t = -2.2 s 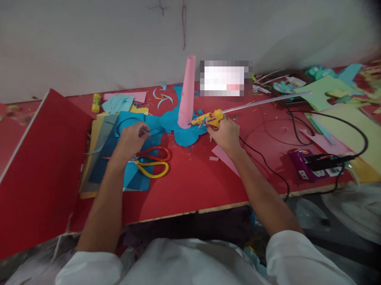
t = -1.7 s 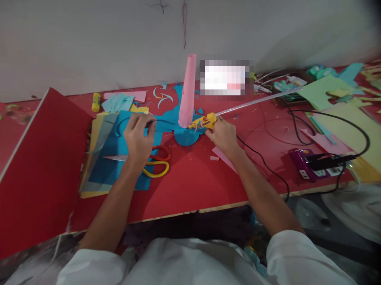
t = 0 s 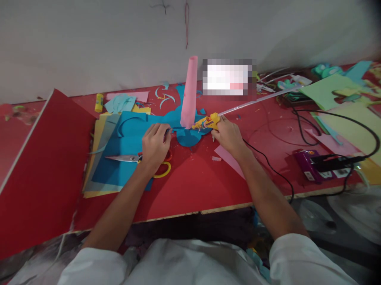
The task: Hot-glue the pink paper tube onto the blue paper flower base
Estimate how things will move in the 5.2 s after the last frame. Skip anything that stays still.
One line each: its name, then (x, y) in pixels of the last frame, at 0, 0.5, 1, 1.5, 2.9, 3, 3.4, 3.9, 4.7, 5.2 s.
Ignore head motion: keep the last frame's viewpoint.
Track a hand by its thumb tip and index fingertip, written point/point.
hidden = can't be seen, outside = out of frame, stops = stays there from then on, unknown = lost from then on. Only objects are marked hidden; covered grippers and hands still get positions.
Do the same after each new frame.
thin blue paper strip: (180, 129) (185, 131) (188, 134) (191, 136) hidden hidden hidden hidden hidden hidden
left hand: (170, 130)/(172, 130) (178, 134)/(178, 136) (180, 137)/(181, 140) (184, 144)/(186, 146) (191, 148)/(191, 142) stops
right hand: (217, 130)/(213, 122) (216, 130)/(213, 123) (216, 130)/(213, 124) (218, 128)/(218, 118) (209, 128)/(212, 119) (208, 128)/(211, 119) (211, 129)/(210, 119) (210, 129)/(210, 121) (205, 129)/(209, 126) (206, 129)/(210, 127)

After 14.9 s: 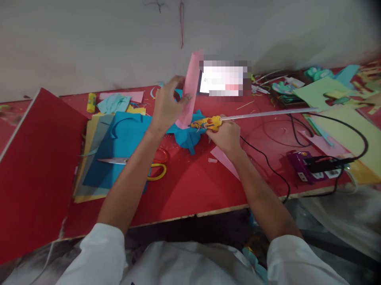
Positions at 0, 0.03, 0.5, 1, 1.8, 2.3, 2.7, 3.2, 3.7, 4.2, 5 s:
pink paper tube: (190, 90) (189, 88) (175, 88) (180, 91) (181, 95) stops
thin blue paper strip: hidden hidden hidden hidden hidden (150, 129) (149, 125) (149, 118) (177, 133) (181, 133) (185, 135)
left hand: (191, 93)/(188, 83) (190, 92)/(187, 82) (182, 86)/(171, 77) (182, 105)/(179, 89) (159, 102)/(155, 98) (151, 131)/(146, 129) (142, 123)/(142, 123) (141, 121)/(141, 120) (169, 135)/(174, 134) (173, 135)/(175, 136) (176, 139)/(179, 143)

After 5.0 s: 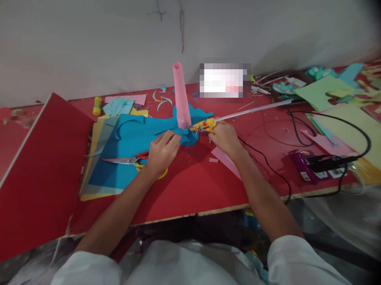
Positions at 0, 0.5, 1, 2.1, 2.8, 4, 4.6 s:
thin blue paper strip: (186, 135) (191, 141) stops
left hand: (177, 139)/(179, 143) (185, 145)/(185, 148) (194, 149)/(190, 145) (191, 148)/(190, 142) stops
right hand: (213, 133)/(209, 125) (217, 130)/(216, 125) (210, 131)/(209, 124) (211, 132)/(208, 122) (207, 132)/(205, 124) (202, 129)/(206, 127) (208, 133)/(204, 125)

